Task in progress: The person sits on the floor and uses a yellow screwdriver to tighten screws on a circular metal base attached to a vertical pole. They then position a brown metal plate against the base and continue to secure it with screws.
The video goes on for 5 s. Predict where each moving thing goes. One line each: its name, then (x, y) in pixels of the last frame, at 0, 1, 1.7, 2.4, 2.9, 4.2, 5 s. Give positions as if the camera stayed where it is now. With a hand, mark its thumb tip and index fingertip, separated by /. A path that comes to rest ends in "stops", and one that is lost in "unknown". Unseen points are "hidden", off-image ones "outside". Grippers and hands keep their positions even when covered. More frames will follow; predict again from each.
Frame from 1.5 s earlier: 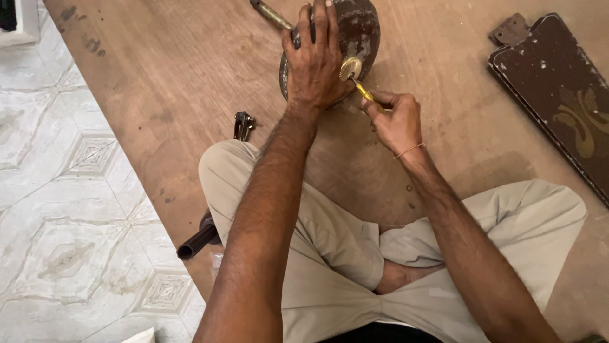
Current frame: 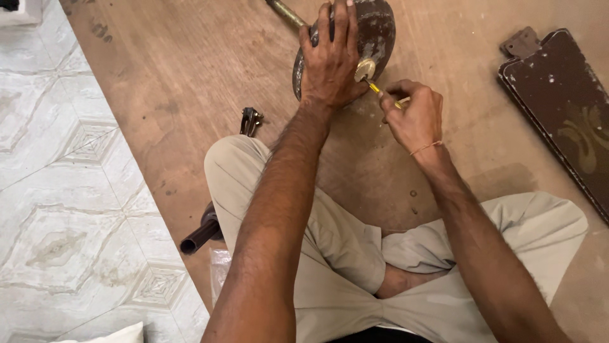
yellow screwdriver: (381, 92) (386, 94) (390, 99) stops
right hand: (386, 95)/(388, 94) (388, 99)/(394, 94) (396, 107)/(401, 90) (398, 91)/(402, 93) (393, 106)/(400, 100) (395, 105)/(399, 97) (391, 109)/(404, 93)

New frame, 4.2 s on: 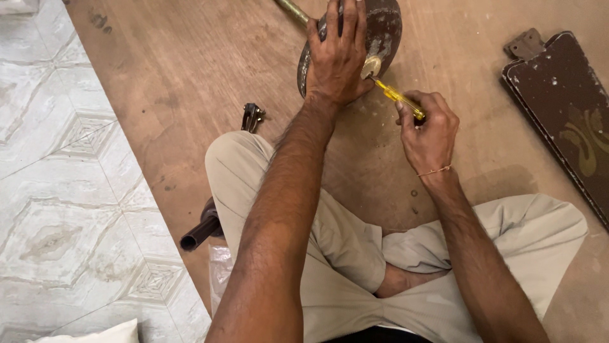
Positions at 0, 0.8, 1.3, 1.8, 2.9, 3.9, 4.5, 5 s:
round metal fan motor with pole: (359, 44) (360, 43) (359, 42) (358, 43) (357, 44) (380, 76) (393, 118) (385, 135)
yellow screwdriver: (397, 97) (394, 97) (392, 97) (391, 95) (410, 98) (429, 151) (436, 157) (442, 163)
left hand: (371, 80)/outside (372, 78)/outside (370, 78)/outside (370, 79)/outside (375, 74)/outside (391, 87)/(403, 29) (421, 152)/(437, 127) (392, 197)/(415, 164)
right hand: (401, 102)/(405, 94) (397, 107)/(409, 91) (393, 104)/(407, 98) (395, 100)/(404, 104) (418, 107)/(414, 106) (432, 163)/(439, 156) (445, 110)/(402, 125) (423, 146)/(393, 152)

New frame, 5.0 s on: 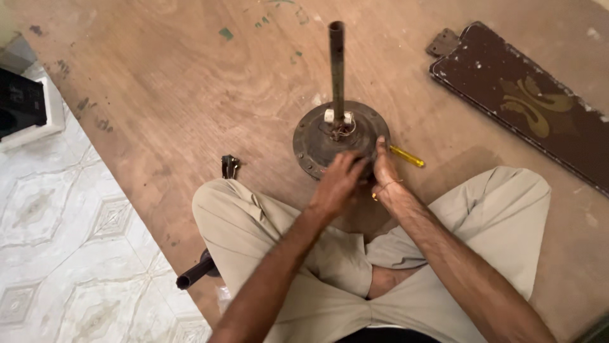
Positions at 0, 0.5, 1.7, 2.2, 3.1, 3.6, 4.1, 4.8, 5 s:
round metal fan motor with pole: (341, 139) (336, 118) (316, 97) stops
yellow screwdriver: (405, 155) (405, 155) (386, 148) (399, 104) (381, 81) (371, 80) (358, 80) stops
left hand: (354, 193)/(365, 158) (296, 131)/(288, 132) (357, 137)/(355, 107) (353, 132)/(360, 97) (356, 118)/(357, 89) stops
right hand: (382, 139)/(362, 151) (375, 119)/(387, 134) (388, 157)/(392, 143) (399, 102)/(402, 91) (377, 76)/(387, 73) (356, 79)/(375, 78) (355, 85)/(358, 74) (359, 85)/(362, 69) (363, 85)/(357, 69)

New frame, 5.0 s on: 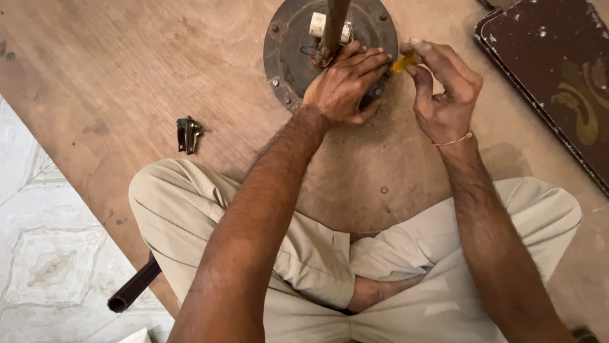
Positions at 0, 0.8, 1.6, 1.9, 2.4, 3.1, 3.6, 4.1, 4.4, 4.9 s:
right hand: (411, 62)/(412, 39) (408, 60)/(415, 42) (414, 56)/(424, 40) (408, 65)/(422, 43) (399, 65)/(416, 42) (418, 53)/(423, 37) (412, 57)/(423, 44) (406, 64)/(419, 45) (417, 59)/(426, 38) (417, 58)/(424, 38)

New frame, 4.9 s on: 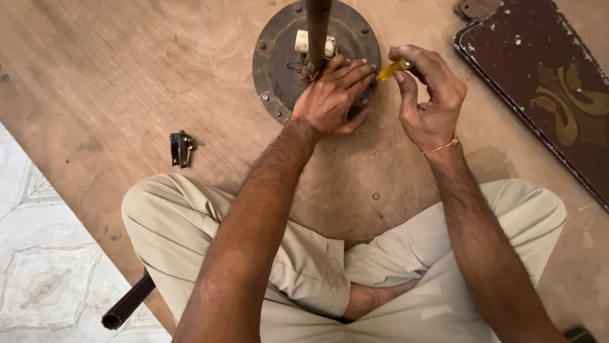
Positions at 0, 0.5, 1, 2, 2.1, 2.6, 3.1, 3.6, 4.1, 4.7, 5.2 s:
yellow screwdriver: (392, 70) (388, 71) (389, 72) (402, 77) (401, 78) (403, 77) (402, 81) (401, 85) (401, 89) stops
right hand: (396, 67)/(401, 48) (392, 69)/(398, 53) (391, 72)/(397, 56) (378, 86)/(379, 75) (379, 86)/(378, 74) (381, 83)/(379, 71) (379, 83)/(379, 74) (378, 85)/(378, 76) (382, 81)/(385, 63) stops

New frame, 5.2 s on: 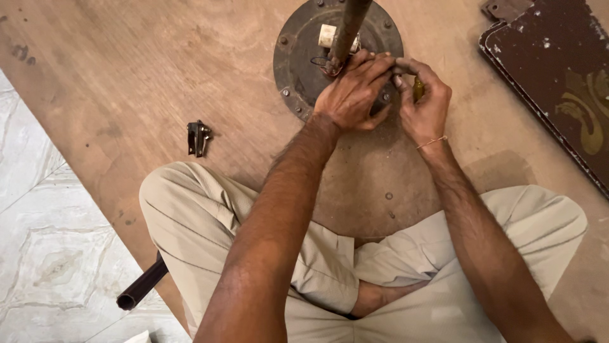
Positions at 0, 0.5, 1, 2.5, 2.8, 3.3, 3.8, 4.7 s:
yellow screwdriver: (418, 89) (419, 88) (419, 87) (420, 88) (418, 88) (431, 82) (414, 116) (424, 103)
small metal screw: (396, 73) (397, 73) (396, 73) (396, 73) (396, 75) (398, 71) (398, 123) (401, 119)
right hand: (401, 79)/(402, 59) (401, 79)/(406, 55) (401, 79)/(403, 55) (398, 80)/(402, 57) (396, 84)/(402, 53) (401, 79)/(404, 68) (397, 134)/(394, 126) (409, 129)/(407, 99)

